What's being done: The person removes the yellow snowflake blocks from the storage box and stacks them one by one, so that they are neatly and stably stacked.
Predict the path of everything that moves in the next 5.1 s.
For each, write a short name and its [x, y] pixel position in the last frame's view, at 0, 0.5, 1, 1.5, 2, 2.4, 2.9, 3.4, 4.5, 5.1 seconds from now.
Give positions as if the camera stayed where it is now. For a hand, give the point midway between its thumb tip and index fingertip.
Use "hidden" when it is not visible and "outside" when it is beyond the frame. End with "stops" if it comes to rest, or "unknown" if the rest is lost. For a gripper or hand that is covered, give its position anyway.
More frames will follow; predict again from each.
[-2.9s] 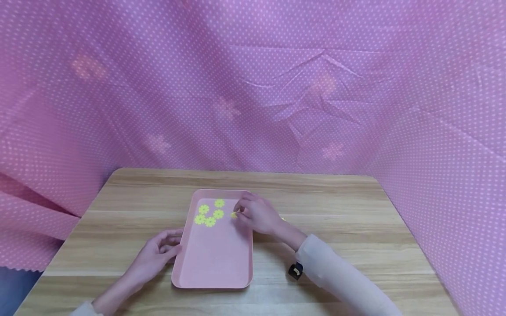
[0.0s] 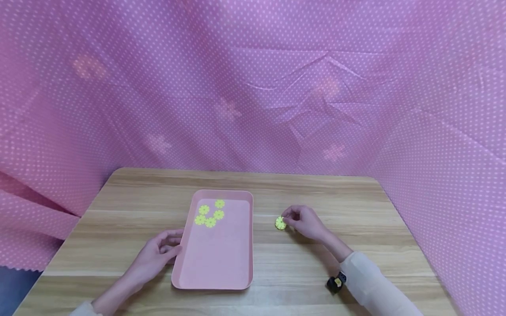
right hand: [279, 220] [279, 222] [275, 226] [275, 228] [275, 227] [267, 215] [241, 207] [220, 212] [213, 215] [215, 216]

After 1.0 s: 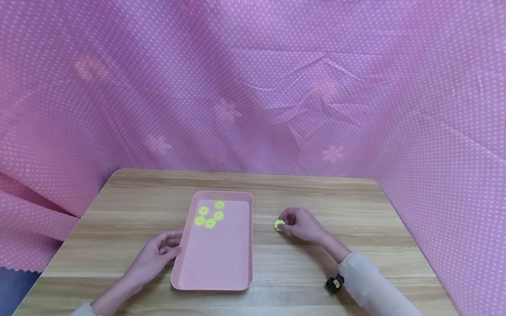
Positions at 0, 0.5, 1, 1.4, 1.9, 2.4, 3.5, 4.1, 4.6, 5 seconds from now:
right hand: [275, 224] [274, 227] [274, 226] [267, 214] [241, 206] [220, 211] [213, 214] [216, 215] [219, 214] [220, 214]

